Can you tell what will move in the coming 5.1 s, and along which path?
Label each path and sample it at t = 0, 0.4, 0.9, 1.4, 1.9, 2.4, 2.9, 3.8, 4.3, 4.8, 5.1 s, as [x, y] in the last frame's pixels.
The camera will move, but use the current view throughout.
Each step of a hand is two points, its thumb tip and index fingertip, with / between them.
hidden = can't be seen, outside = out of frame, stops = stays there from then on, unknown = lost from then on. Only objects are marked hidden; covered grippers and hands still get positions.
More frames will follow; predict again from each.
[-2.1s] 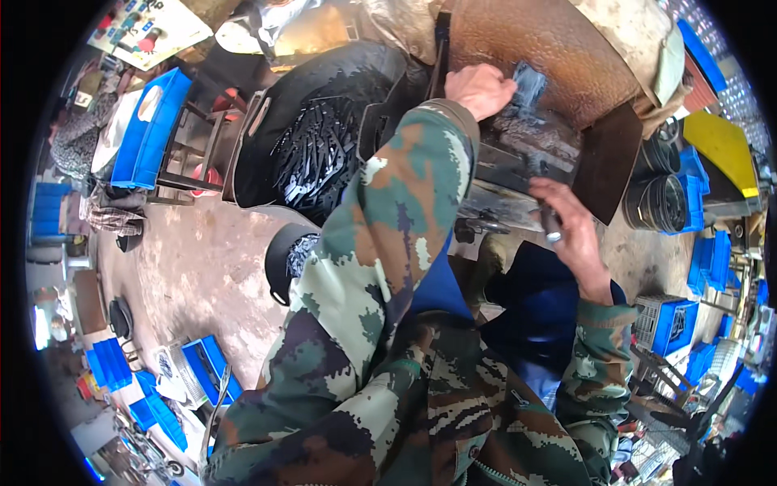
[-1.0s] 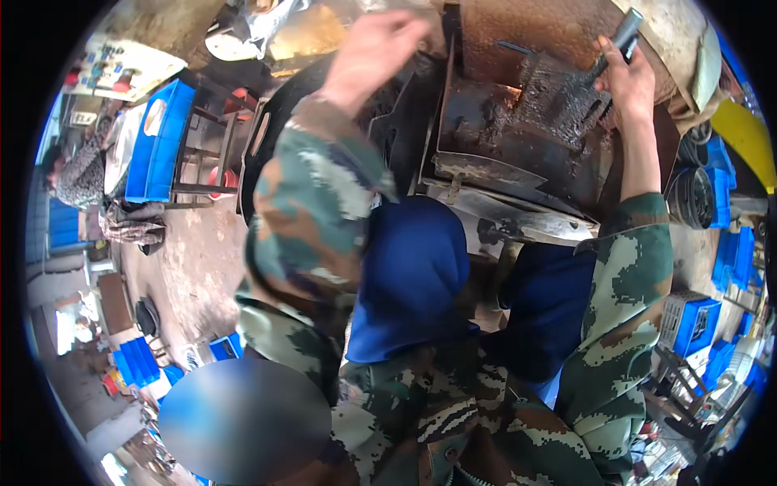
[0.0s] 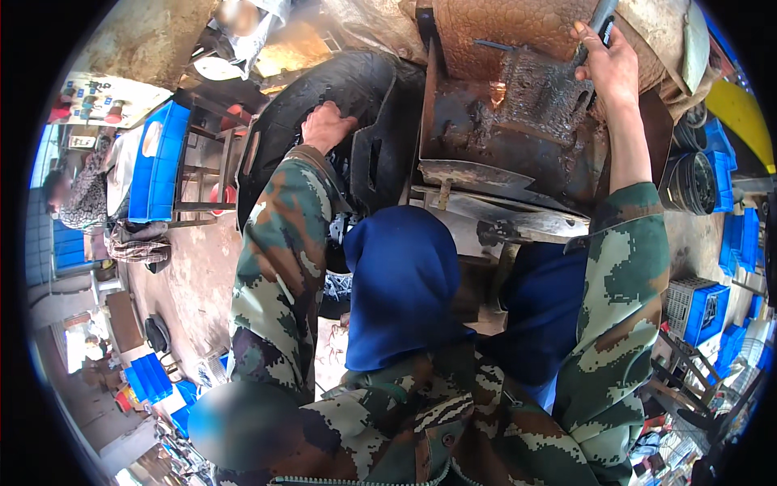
hinged metal clamp with lever handle: [578, 61] [578, 60] [577, 58] [574, 61] [575, 59] [577, 54] [561, 68] [568, 69] [582, 63] [585, 60] [578, 64]
flat steel plier blank: hidden hidden [318, 111] [279, 126] [300, 170] [300, 143] [545, 35] [561, 45] [577, 38] [567, 35] [553, 23]
left hand: [353, 122]/[335, 113] [354, 120]/[333, 118] [328, 115]/[317, 109] [289, 126]/[288, 125] [302, 171]/[301, 167] [299, 153]/[302, 158] [509, 50]/[515, 65] [544, 51]/[556, 69] [567, 56]/[567, 64] [551, 38]/[567, 71] [544, 41]/[556, 61]
right hand: [578, 22]/[582, 28] [577, 21]/[581, 27] [576, 21]/[580, 25] [576, 21]/[579, 27] [577, 19]/[577, 27] [575, 20]/[579, 27] [570, 30]/[574, 33] [571, 25]/[575, 32] [593, 31]/[591, 37] [586, 28]/[589, 36] [578, 23]/[581, 32]

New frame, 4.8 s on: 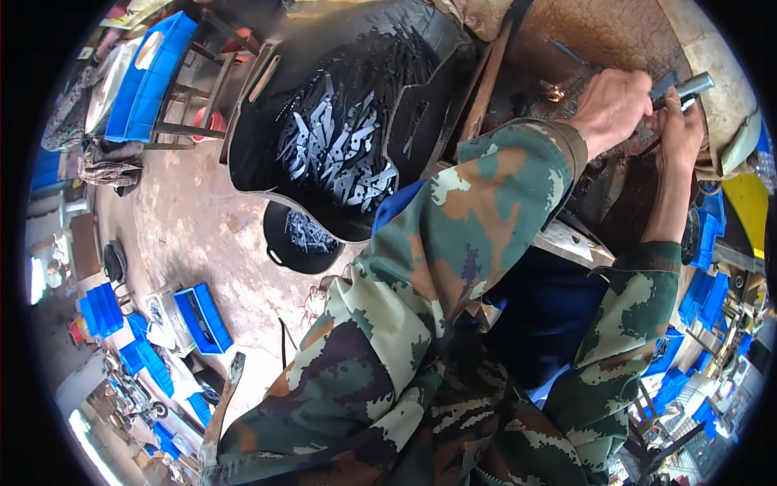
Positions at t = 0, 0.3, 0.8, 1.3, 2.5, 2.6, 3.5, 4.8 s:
hinged metal clamp with lever handle: [649, 107] [642, 107] [643, 125] [574, 238] [572, 231] [572, 231] [572, 231] [632, 144]
flat steel plier blank: [568, 53] [568, 53] [568, 53] [568, 53] [615, 133] [628, 145] [632, 173] [650, 135]
flat steel plier blank: [658, 89] [647, 69] [654, 75] [601, 78] [614, 100] [606, 96] [579, 133] [572, 54]
left hand: [644, 84]/[641, 115] [633, 80]/[634, 101] [657, 97]/[647, 89] [609, 94]/[598, 91] [619, 121]/[611, 128] [603, 110]/[597, 117] [565, 127]/[569, 121] [591, 68]/[582, 76]
right hand: [666, 84]/[662, 90] [661, 77]/[656, 83] [663, 100]/[660, 103] [573, 255]/[568, 236] [656, 154]/[648, 145] [665, 170]/[657, 159] [675, 200]/[661, 189] [652, 130]/[654, 125]

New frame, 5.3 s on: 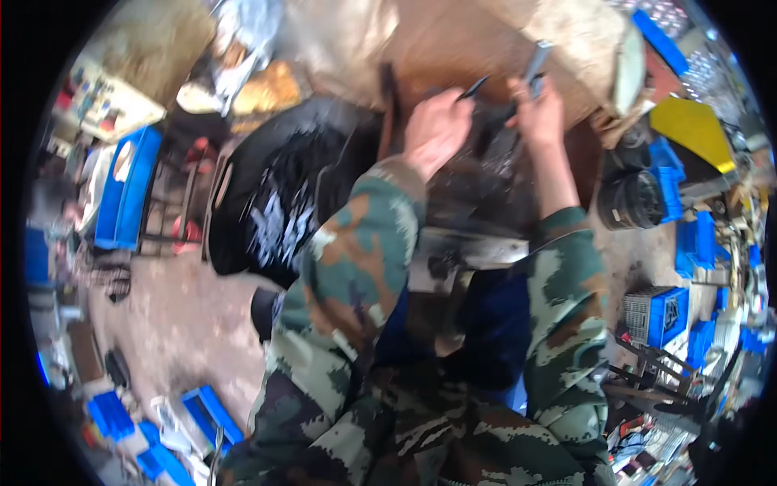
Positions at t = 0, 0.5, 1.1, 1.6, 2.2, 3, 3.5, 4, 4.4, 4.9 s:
flat steel plier blank: [470, 90] [426, 64] [259, 226] [290, 200] [269, 196] [270, 184] [262, 185] [254, 168] [274, 153] [266, 168]
left hand: [467, 103]/[465, 106] [416, 91]/[431, 97] [267, 233]/[251, 223] [290, 206]/[284, 196] [271, 208]/[267, 190] [273, 190]/[260, 183] [268, 188]/[254, 180] [250, 189]/[243, 183] [271, 174]/[268, 168] [267, 181]/[272, 178]

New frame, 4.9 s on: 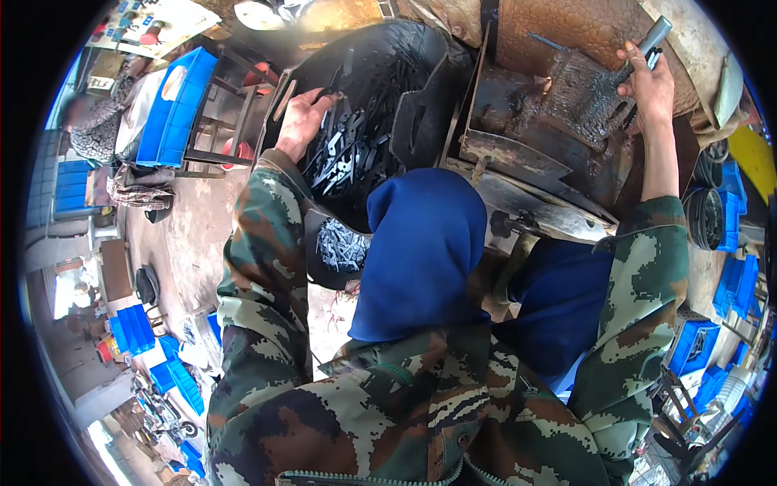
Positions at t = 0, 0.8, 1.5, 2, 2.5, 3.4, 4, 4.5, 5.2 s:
hinged metal clamp with lever handle: [618, 77] [618, 75] [615, 74] [618, 75] [621, 74] [614, 79] [625, 135] [577, 212] [585, 211]
flat steel plier blank: [652, 61] [652, 60] [647, 58] [648, 61] [647, 58] [633, 59] hidden hidden [643, 142]
flat steel plier blank: [336, 85] [347, 112] [339, 113] [333, 99] [325, 81] [587, 30] [568, 30] [566, 46] [560, 72]
flat steel plier blank: hidden hidden hidden hidden hidden [600, 39] [582, 39] [560, 43] [555, 71]
left hand: [336, 98]/[342, 97] [359, 116]/[352, 108] [343, 121]/[342, 120] [377, 126]/[376, 118] [341, 93]/[342, 97] [607, 51]/[602, 54] [574, 51]/[579, 57] [578, 64]/[575, 59] [572, 90]/[566, 91]
right hand: [628, 43]/[630, 46] [628, 42]/[629, 46] [625, 41]/[625, 47] [625, 42]/[627, 47] [624, 40]/[627, 45] [614, 45]/[621, 46] [617, 126]/[619, 119] [577, 231]/[563, 210] [633, 140]/[626, 135]

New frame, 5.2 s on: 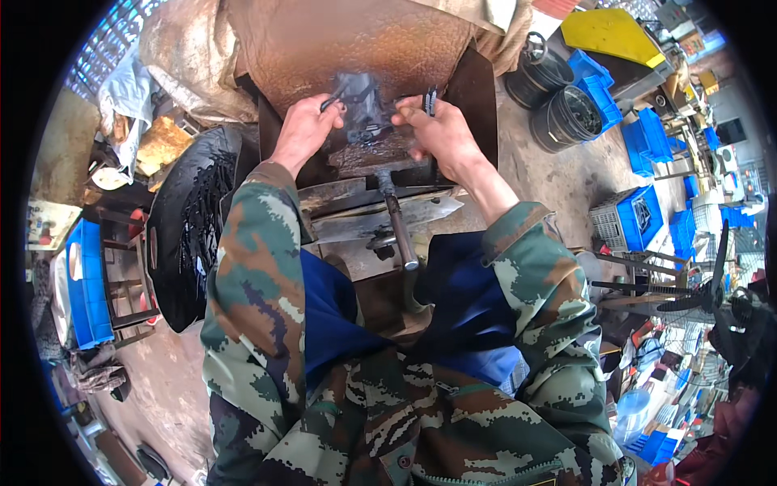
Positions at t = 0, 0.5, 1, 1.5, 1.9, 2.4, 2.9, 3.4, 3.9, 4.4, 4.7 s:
hinged metal clamp with lever handle: [392, 204] [392, 204] [392, 204] [392, 204] [392, 204] [394, 195] [376, 91] [374, 80] [378, 60] [376, 73] [376, 73]
flat steel plier blank: [427, 104] [429, 95] [463, 97] [473, 102] [432, 167] [418, 114] [404, 65] [399, 41] [396, 36] [381, 33] [381, 31]
flat steel plier blank: [370, 130] [392, 103] [422, 110] [440, 119] [434, 167] [423, 114] [411, 64] [405, 40] hidden hidden hidden
flat steel plier blank: [333, 98] [338, 86] [347, 120] [335, 114] [326, 110] [311, 102] [304, 84] [325, 80] [355, 59] hidden hidden
flat steel plier blank: [336, 97] [345, 84] [362, 124] [364, 127] [319, 80] stops
left hand: [349, 106]/[348, 109] [349, 98]/[357, 106] [342, 136]/[349, 136] [342, 124]/[344, 123] [330, 116]/[332, 124] [313, 109]/[318, 117] [301, 97]/[306, 95] [311, 91]/[313, 87] [342, 81]/[352, 81] [436, 447]/[456, 404] [466, 428]/[467, 392]
right hand: [415, 110]/[410, 110] [402, 95]/[395, 94] [441, 89]/[427, 95] [458, 93]/[440, 97] [415, 175]/[414, 168] [409, 211]/[387, 191] [370, 72]/[379, 69] [361, 46]/[372, 48] stops

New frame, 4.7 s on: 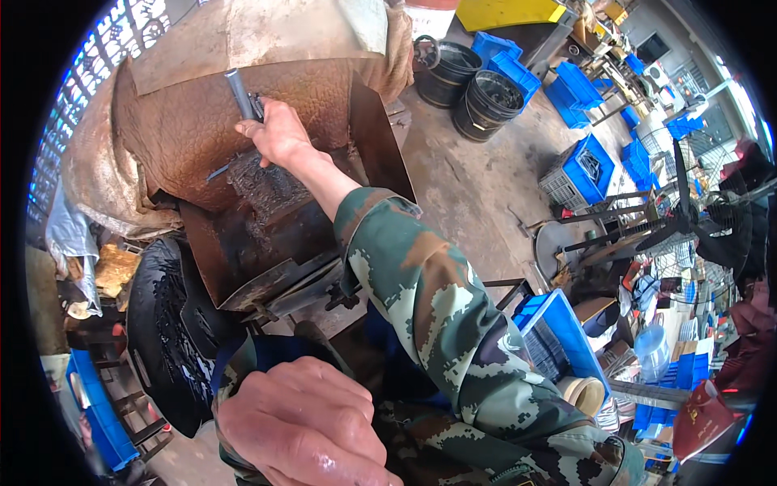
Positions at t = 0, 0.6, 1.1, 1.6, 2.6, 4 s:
hinged metal clamp with lever handle: [263, 153] [263, 150] [264, 144] [266, 138] [275, 126] [292, 99]
flat steel plier blank: [256, 107] [255, 108] [269, 101] [282, 95] [294, 82] [313, 72]
flat steel plier blank: hidden hidden hidden [276, 96] [288, 82] hidden
flat steel plier blank: hidden hidden [330, 147] [240, 147] [241, 141] [234, 135]
left hand: outside/[377, 479] [375, 483]/[370, 467] [271, 208]/[282, 197] [249, 152]/[260, 158] [245, 154]/[256, 156] [238, 148]/[246, 152]
right hand: [240, 128]/[251, 126] [240, 127]/[251, 124] [236, 129]/[245, 129] [258, 113]/[261, 116] [274, 100]/[272, 107] [296, 93]/[296, 96]

